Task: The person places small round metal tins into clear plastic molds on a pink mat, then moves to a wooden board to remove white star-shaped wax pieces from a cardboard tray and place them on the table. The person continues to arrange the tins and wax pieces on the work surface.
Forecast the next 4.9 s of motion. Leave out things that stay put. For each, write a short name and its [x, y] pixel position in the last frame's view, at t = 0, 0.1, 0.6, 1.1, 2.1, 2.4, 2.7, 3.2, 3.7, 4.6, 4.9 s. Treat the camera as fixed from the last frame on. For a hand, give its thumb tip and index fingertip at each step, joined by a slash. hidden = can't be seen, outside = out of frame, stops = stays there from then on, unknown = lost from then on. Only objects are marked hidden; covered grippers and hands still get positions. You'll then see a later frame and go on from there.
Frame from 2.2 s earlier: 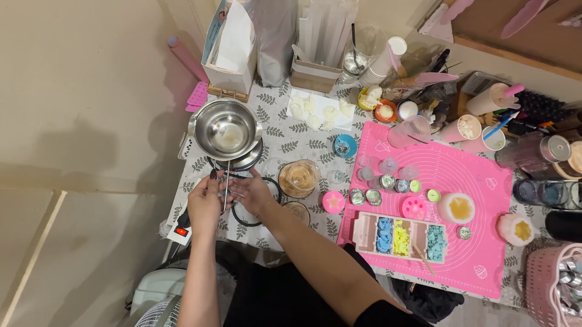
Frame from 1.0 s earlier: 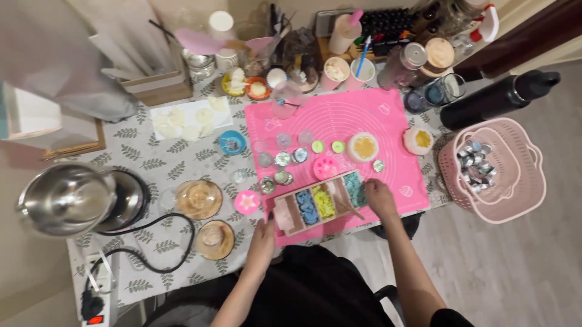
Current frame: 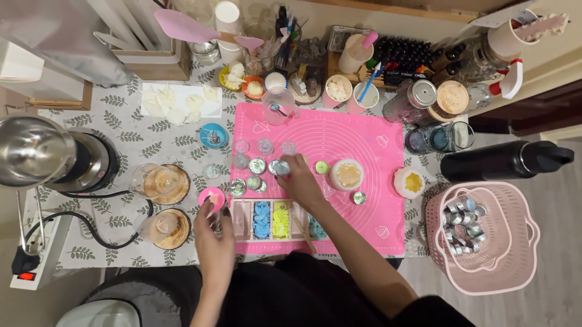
small silver tin with blue residue: [281, 168] [293, 171] [273, 199] [245, 196] [226, 216] [222, 214] [217, 210] [216, 211] [221, 207] [227, 205] [232, 205]
small silver tin with blue residue: hidden [278, 167] [278, 167] [282, 166] [231, 201] [226, 197] [222, 193] [221, 193] [229, 190] [236, 185] [241, 185]
small clear plastic mold: hidden hidden hidden hidden [280, 169] [306, 133] [303, 131] stops
small clear plastic mold: [288, 148] [288, 148] [288, 148] [288, 148] [288, 148] [288, 148] [288, 148] [288, 148] [290, 150] [333, 134] [331, 132]
left hand: [226, 215]/[208, 202] [231, 213]/[214, 197] [261, 194]/[273, 191] [230, 194]/[243, 188] [216, 202]/[232, 193] [213, 199]/[230, 191] [207, 193]/[226, 183] [207, 193]/[224, 186] [214, 189]/[228, 183] [221, 185]/[236, 182] [225, 184]/[240, 181]
right hand: [277, 176]/[279, 158] [284, 179]/[289, 162] [274, 212]/[268, 186] [278, 176]/[284, 158] [279, 179]/[279, 161] [302, 141]/[308, 124] [301, 140]/[305, 121] [308, 151]/[313, 123] [291, 160]/[291, 141] [328, 141]/[333, 126] [338, 142]/[344, 125]

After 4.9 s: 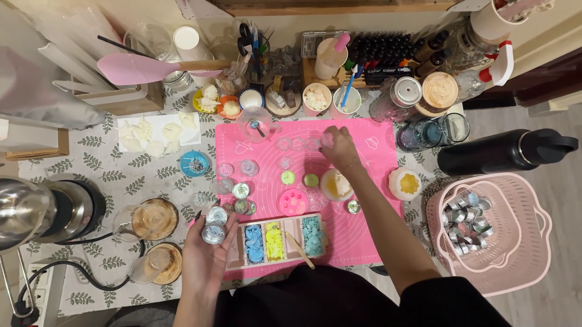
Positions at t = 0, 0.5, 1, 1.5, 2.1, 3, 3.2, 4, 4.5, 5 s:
small silver tin with blue residue: [214, 234] [212, 234] [209, 235] [207, 234] [192, 238] [192, 232] [198, 233] [199, 235] [199, 236] [195, 238]
small silver tin with blue residue: [216, 216] [215, 216] [213, 217] [211, 217] [193, 220] [194, 215] [200, 214] [203, 218] [203, 218] [198, 219]
left hand: [200, 218]/[216, 210] [199, 216]/[215, 209] [196, 217]/[212, 209] [194, 217]/[211, 211] [176, 223]/[198, 210] [176, 219]/[198, 206] [182, 219]/[204, 207] [185, 221]/[206, 209] [185, 221]/[206, 210] [180, 223]/[201, 210]
right hand: [321, 149]/[325, 131] [321, 156]/[332, 133] [278, 173]/[295, 158] [311, 160]/[325, 153] [286, 179]/[297, 165] [294, 162]/[300, 146] [304, 160]/[313, 144] [317, 162]/[324, 146] [308, 161]/[325, 143] [258, 176]/[254, 156]

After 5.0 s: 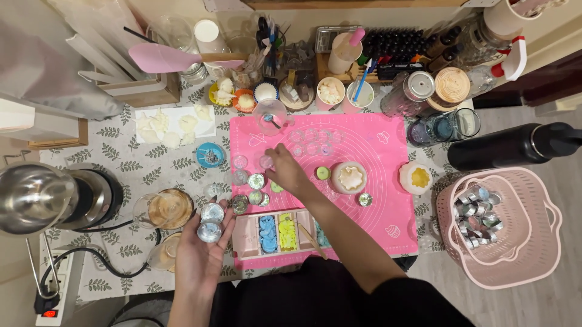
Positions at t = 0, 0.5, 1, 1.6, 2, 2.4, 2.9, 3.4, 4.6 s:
small silver tin with blue residue: [209, 232] [216, 230] [195, 237] [182, 249] [189, 236] [189, 239] [188, 233] [179, 236] [150, 234]
small silver tin with blue residue: [212, 213] [219, 212] [196, 220] [184, 231] [193, 216] [192, 220] [191, 215] [180, 218] [153, 215]
clear measuring cup with spoon: [270, 116] [270, 116] [270, 116] [270, 116] [272, 121] [274, 120] [382, 139] stops
small clear plastic mold: [266, 162] [342, 153] [337, 152] stops
small clear plastic mold: [240, 162] [240, 162] [240, 162] [258, 156] hidden hidden hidden hidden hidden
left hand: [195, 216]/[215, 205] [202, 215]/[221, 204] [179, 224]/[199, 210] [165, 235]/[186, 223] [174, 220]/[196, 207] [173, 224]/[195, 212] [171, 221]/[193, 206] [160, 224]/[180, 208] [131, 220]/[155, 204]
right hand: [268, 174]/[264, 154] [338, 161]/[351, 150] [273, 164]/[274, 159] [262, 167]/[256, 150] [289, 134]/[294, 123] [294, 126]/[292, 122] [394, 152]/[396, 151] [237, 192]/[229, 176] [238, 161]/[241, 156]

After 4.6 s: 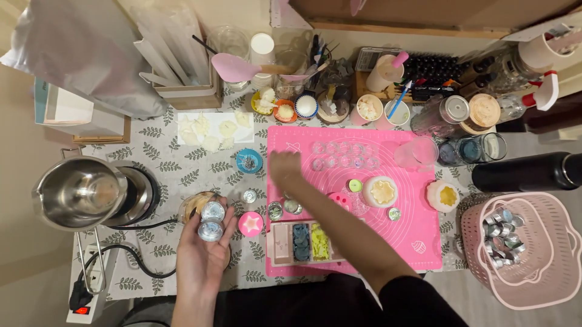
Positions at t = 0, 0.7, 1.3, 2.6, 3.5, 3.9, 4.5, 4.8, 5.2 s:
small silver tin with blue residue: [210, 231] [209, 230] [214, 229] [215, 239] [420, 231] [481, 237] hidden hidden hidden
small silver tin with blue residue: [213, 213] [211, 212] [216, 211] [217, 219] [435, 224] [496, 233] hidden hidden hidden
small silver tin with green residue: [289, 191] [289, 191] [287, 191] [300, 182] [519, 255] hidden hidden hidden hidden
left hand: [195, 215]/[214, 201] [193, 215]/[213, 202] [198, 214]/[218, 201] [202, 222]/[219, 210] [428, 212]/[439, 217] [494, 222]/[498, 231] [393, 212]/[393, 208] [280, 230]/[264, 216] [277, 214]/[267, 197]
right hand: [276, 164]/[277, 159] [299, 163]/[300, 150] [290, 208]/[293, 178] [293, 194]/[293, 173] [507, 248]/[535, 247] [513, 258]/[537, 256] [500, 225]/[507, 216] [339, 209]/[335, 189] [289, 212]/[297, 193]

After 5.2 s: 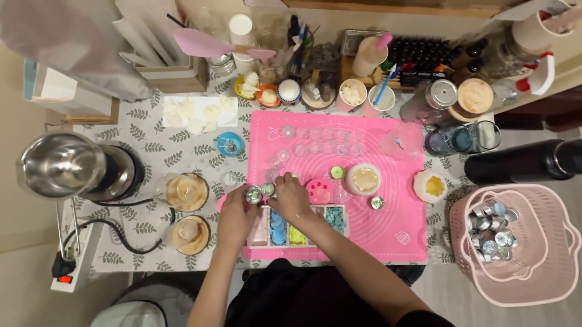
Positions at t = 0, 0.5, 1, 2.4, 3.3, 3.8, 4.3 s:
small silver tin with green residue: [254, 194] [262, 191] hidden [257, 196] [257, 190] [239, 195] [219, 201]
small silver tin with green residue: [267, 189] [269, 188] hidden [260, 178] stops
left hand: [254, 204]/[246, 186] [262, 202]/[251, 178] [272, 185]/[264, 165] [261, 205]/[250, 179] [257, 196]/[251, 177] [257, 194]/[253, 177] [220, 202]/[210, 185]
right hand: [269, 202]/[278, 184] [272, 195]/[279, 182] [282, 165]/[284, 161] [279, 178]/[264, 169] [273, 185]/[269, 168] [277, 172]/[270, 155] [222, 186]/[228, 169]

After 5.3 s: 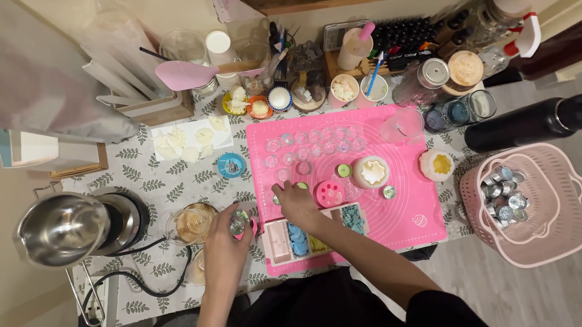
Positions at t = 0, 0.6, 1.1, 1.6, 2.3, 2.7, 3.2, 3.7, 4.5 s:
small silver tin with green residue: [238, 223] [259, 220] [385, 201] [515, 189] hidden hidden hidden hidden hidden
small silver tin with green residue: [277, 199] [303, 198] [504, 205] [557, 210] hidden hidden hidden hidden hidden
small silver tin with green residue: [388, 192] [388, 192] [388, 192] [388, 192] [397, 193] [522, 201] [539, 201] stops
left hand: [248, 224]/[235, 205] [271, 221]/[258, 202] [393, 207]/[387, 183] [525, 199]/[519, 171] [337, 197]/[324, 183] [294, 214]/[281, 201] [324, 197]/[315, 183] [331, 210]/[317, 193] [373, 194]/[367, 175]
right hand: [289, 204]/[280, 191] [299, 208]/[293, 191] [470, 209]/[483, 198] [516, 218]/[537, 206] [403, 200]/[410, 185] [524, 205]/[549, 196] [367, 196]/[392, 158] [365, 191]/[386, 153] [401, 167]/[390, 161]

